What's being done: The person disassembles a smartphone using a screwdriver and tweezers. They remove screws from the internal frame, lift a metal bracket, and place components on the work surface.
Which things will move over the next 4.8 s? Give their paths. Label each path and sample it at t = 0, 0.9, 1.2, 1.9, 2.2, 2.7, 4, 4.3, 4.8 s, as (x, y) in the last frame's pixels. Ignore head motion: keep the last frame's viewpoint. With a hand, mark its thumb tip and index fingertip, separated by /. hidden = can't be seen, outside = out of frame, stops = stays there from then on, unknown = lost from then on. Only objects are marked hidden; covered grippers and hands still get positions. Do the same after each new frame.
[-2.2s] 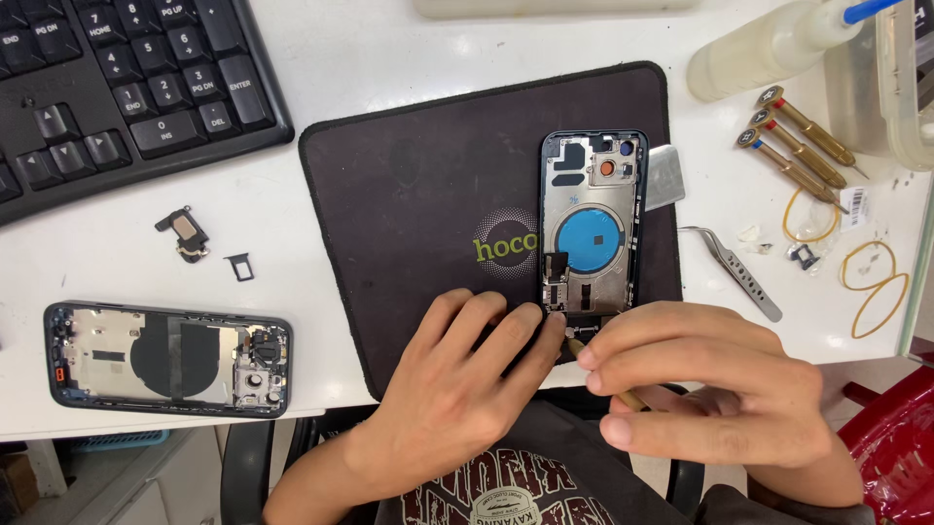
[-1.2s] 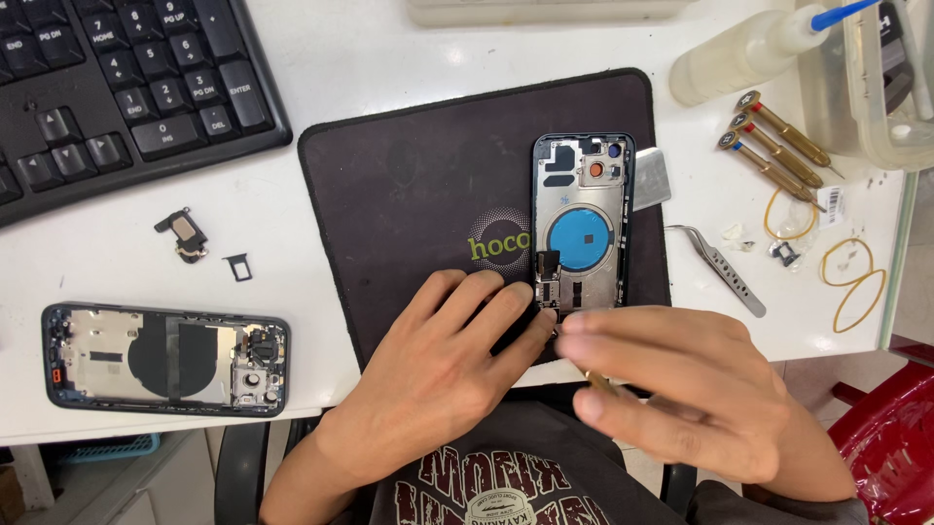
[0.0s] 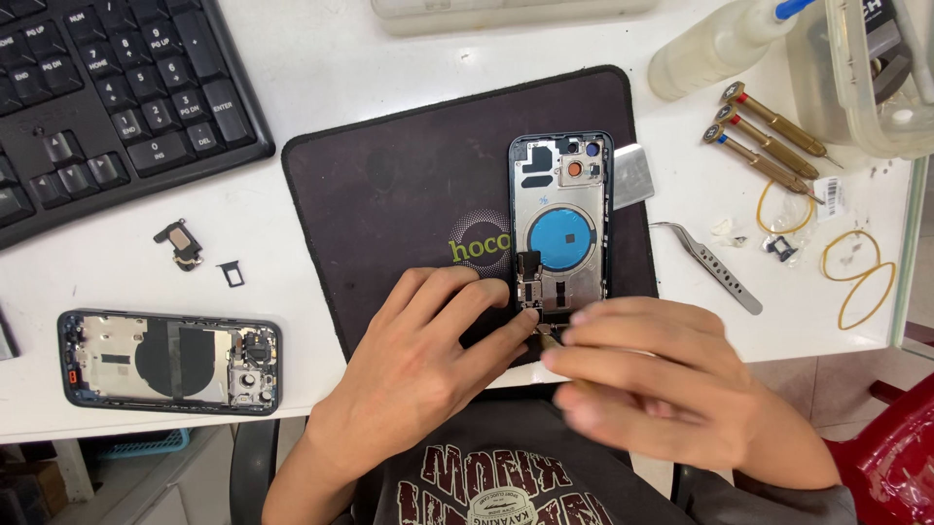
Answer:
phone housing with blue disc: (560, 235) (560, 235) (560, 235) (560, 235) (560, 235) (560, 235) (539, 277) (529, 261) (514, 263)
brass screwdriver with black cap: (576, 372) (630, 359) (633, 355) (662, 344) (673, 342) (657, 317) (660, 365) (633, 334) (606, 348)
left hand: (507, 359)/(526, 316) (544, 356)/(542, 313) (559, 356)/(555, 309) (562, 357)/(559, 318) (546, 351)/(536, 291) (513, 335)/(498, 306) (492, 399)/(479, 310) (487, 351)/(474, 281) (477, 349)/(465, 270)
right hand: (581, 408)/(584, 398) (593, 348)/(602, 304) (594, 349)/(602, 303) (628, 335)/(642, 285) (632, 330)/(641, 285) (614, 306)/(608, 293) (608, 353)/(617, 294) (589, 330)/(594, 273) (564, 345)/(575, 271)

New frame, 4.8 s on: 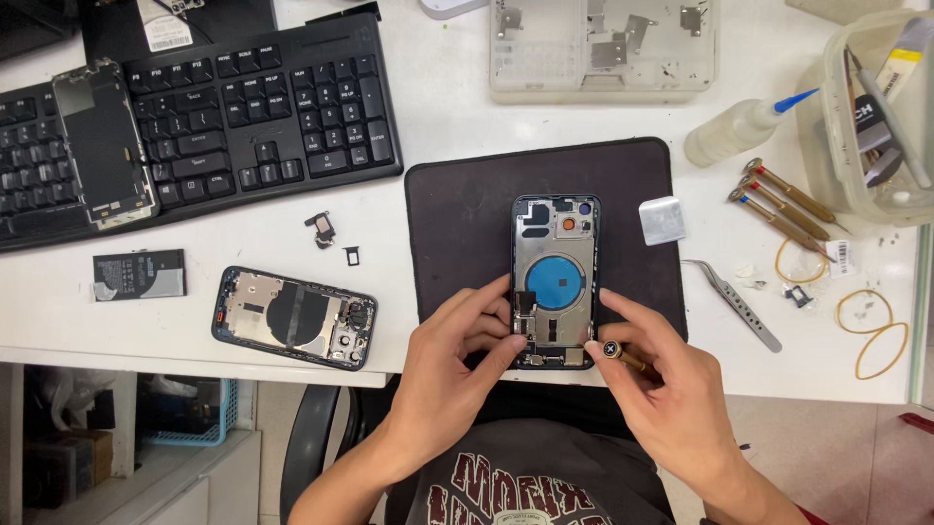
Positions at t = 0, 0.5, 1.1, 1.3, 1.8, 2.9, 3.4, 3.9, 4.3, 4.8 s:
phone housing with blue disc: (555, 281) (553, 280) (558, 281) (560, 281) (563, 283) (561, 333) (558, 327) (559, 326) (570, 306) (605, 283)
brass screwdriver with black cap: (630, 360) (583, 347) (576, 334) (581, 345) (577, 343) (636, 346) (634, 343) (634, 345) (652, 329) (680, 296)
left hand: (519, 343)/(514, 278) (519, 343)/(515, 291) (521, 342)/(520, 290) (518, 342)/(516, 290) (518, 344)/(516, 289) (523, 360)/(526, 332) (526, 337)/(516, 308) (530, 333)/(522, 305) (564, 429)/(481, 304) (431, 286)/(427, 267)
right hand: (593, 355)/(606, 291) (541, 332)/(551, 296) (536, 319)/(549, 308) (544, 325)/(550, 305) (539, 323)/(545, 301) (583, 345)/(583, 326) (581, 339)/(584, 313) (584, 342)/(588, 313) (604, 324)/(606, 286) (635, 293)/(638, 257)

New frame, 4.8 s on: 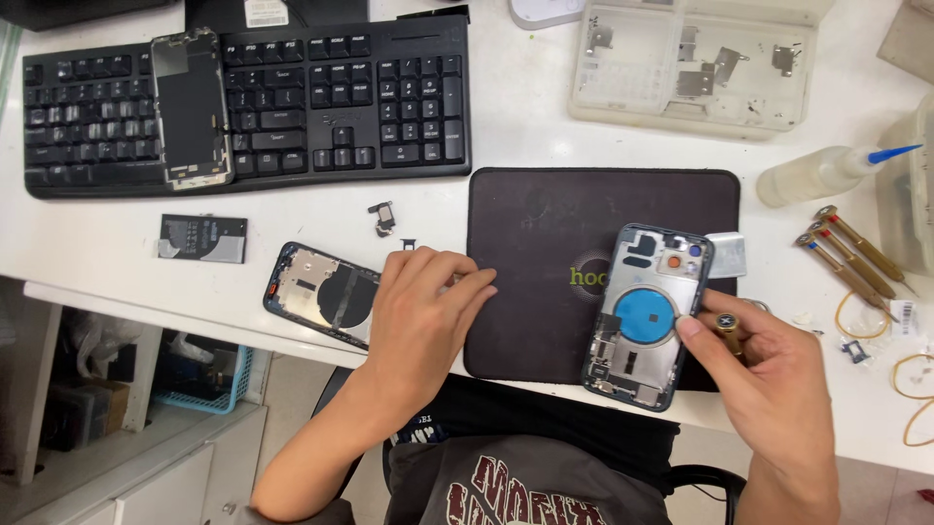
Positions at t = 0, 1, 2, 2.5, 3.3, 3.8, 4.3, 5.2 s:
phone housing with blue disc: (647, 316) (574, 298) (568, 289) (566, 287) (565, 297) (563, 300) (542, 302) (542, 302)
brass screwdriver with black cap: (731, 337) (649, 289) (640, 275) (635, 272) (628, 280) (633, 282) (661, 282) (663, 341)
left hand: (491, 293)/(490, 273) (236, 137)/(225, 131) (223, 128)/(231, 124) (157, 165)/(148, 163) (214, 148)/(199, 119) (421, 326)/(425, 286) (303, 357)/(291, 292) (300, 369)/(318, 267)
right hand: (684, 328)/(689, 293) (611, 287)/(619, 250) (605, 274)/(617, 242) (606, 275)/(617, 246) (601, 281)/(609, 256) (602, 277)/(612, 259) (625, 278)/(628, 246) (623, 333)/(644, 310)

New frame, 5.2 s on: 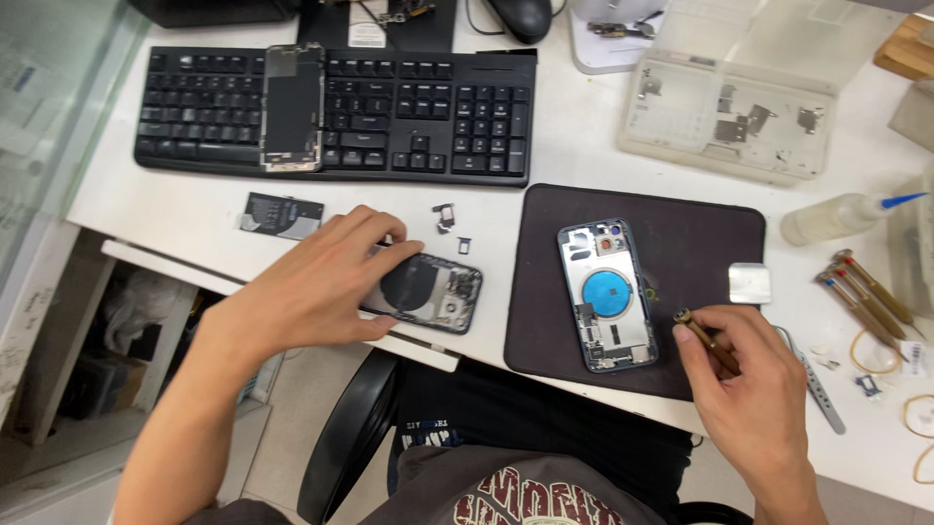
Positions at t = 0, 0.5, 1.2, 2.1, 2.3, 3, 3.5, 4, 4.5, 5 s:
phone housing with blue disc: (607, 295) (601, 289) (435, 282) (447, 284) stops
phone housing with black coil: (412, 286) (436, 334) (433, 391) (565, 361) (604, 348) (622, 322) (627, 319) (627, 324) (638, 325) (641, 327)
brass screwdriver with black cap: (711, 343) (632, 307) (470, 276) (749, 334) (786, 366) (823, 379) (815, 395) (789, 373) (786, 390) (702, 383)
left hand: (385, 329)/(417, 241) (436, 387)/(379, 248) (439, 450)/(292, 310) (554, 429)/(520, 320) (586, 408)/(575, 304) (608, 374)/(618, 276) (609, 370)/(626, 279) (613, 380)/(620, 281) (622, 381)/(616, 280) (630, 381)/(621, 285)
right hand: (674, 333)/(693, 316) (583, 344)/(652, 280) (482, 325)/(460, 247) (717, 319)/(713, 296) (748, 348)/(751, 329) (818, 374)/(782, 358) (874, 393)/(804, 377) (775, 363)/(820, 339) (769, 383)/(828, 378) (699, 398)/(721, 387)

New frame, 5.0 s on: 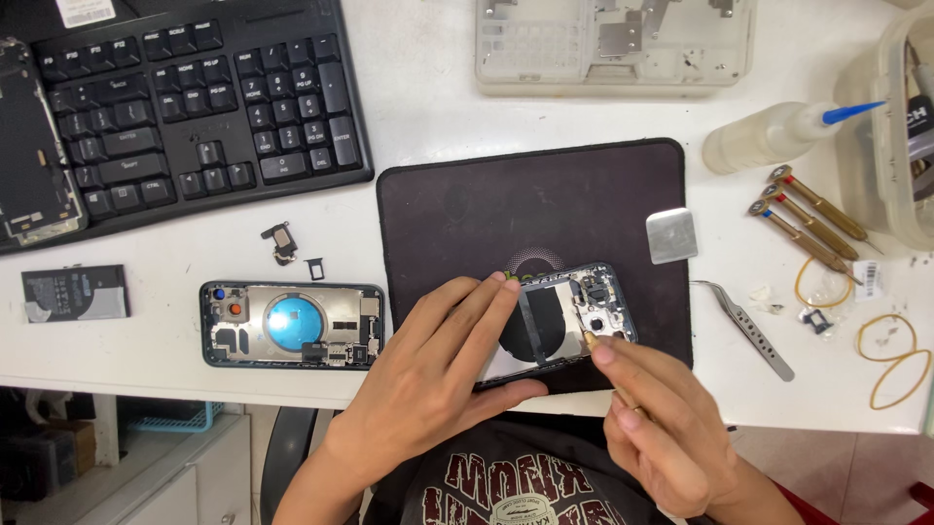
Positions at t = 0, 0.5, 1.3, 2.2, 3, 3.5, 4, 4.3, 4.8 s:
brass screwdriver with black cap: (619, 378) (737, 368) (637, 360) (666, 356) (583, 360) (573, 351) (564, 355) (561, 359) (559, 363)
left hand: (537, 393)/(503, 285) (530, 394)/(515, 291) (561, 387)/(524, 279) (558, 384)/(526, 279) (570, 381)/(517, 254) (575, 435)/(516, 256) (558, 450)/(517, 260) (549, 447)/(519, 267) (544, 465)/(512, 266)
right hand: (620, 386)/(636, 393) (722, 360)/(777, 365) (633, 357)/(639, 363) (656, 355)/(687, 348) (577, 373)/(580, 365) (567, 366)/(566, 352) (538, 386)/(549, 342) (541, 377)/(539, 340) (545, 387)/(527, 355)

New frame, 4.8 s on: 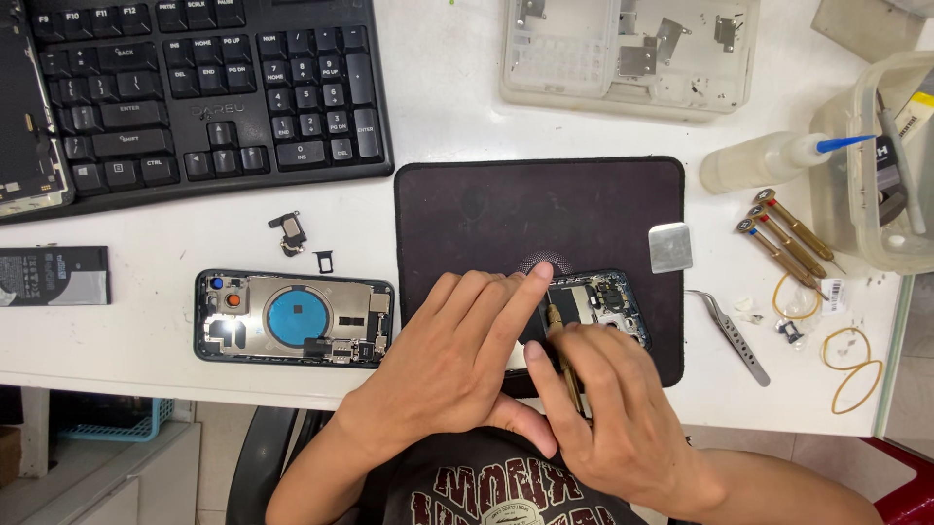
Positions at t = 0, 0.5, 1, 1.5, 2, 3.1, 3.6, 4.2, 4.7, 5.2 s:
brass screwdriver with black cap: (566, 360) (570, 361) (578, 359) (577, 363) (578, 365) (655, 339) (670, 338) (695, 350) (606, 358) (603, 345)
left hand: (555, 458)/(534, 264) (552, 470)/(529, 263) (551, 468)/(527, 263) (554, 469)/(529, 265) (556, 469)/(531, 265) (551, 380)/(539, 275) (511, 260)/(511, 246) (477, 264)/(488, 188) (551, 367)/(549, 278) (559, 373)/(549, 275)
right hand: (549, 384)/(537, 351) (549, 378)/(535, 349) (556, 378)/(548, 349) (556, 384)/(543, 352) (554, 390)/(540, 358) (666, 355)/(678, 316) (682, 348)/(698, 307) (698, 366)/(731, 338) (604, 367)/(603, 363) (607, 355)/(597, 346)

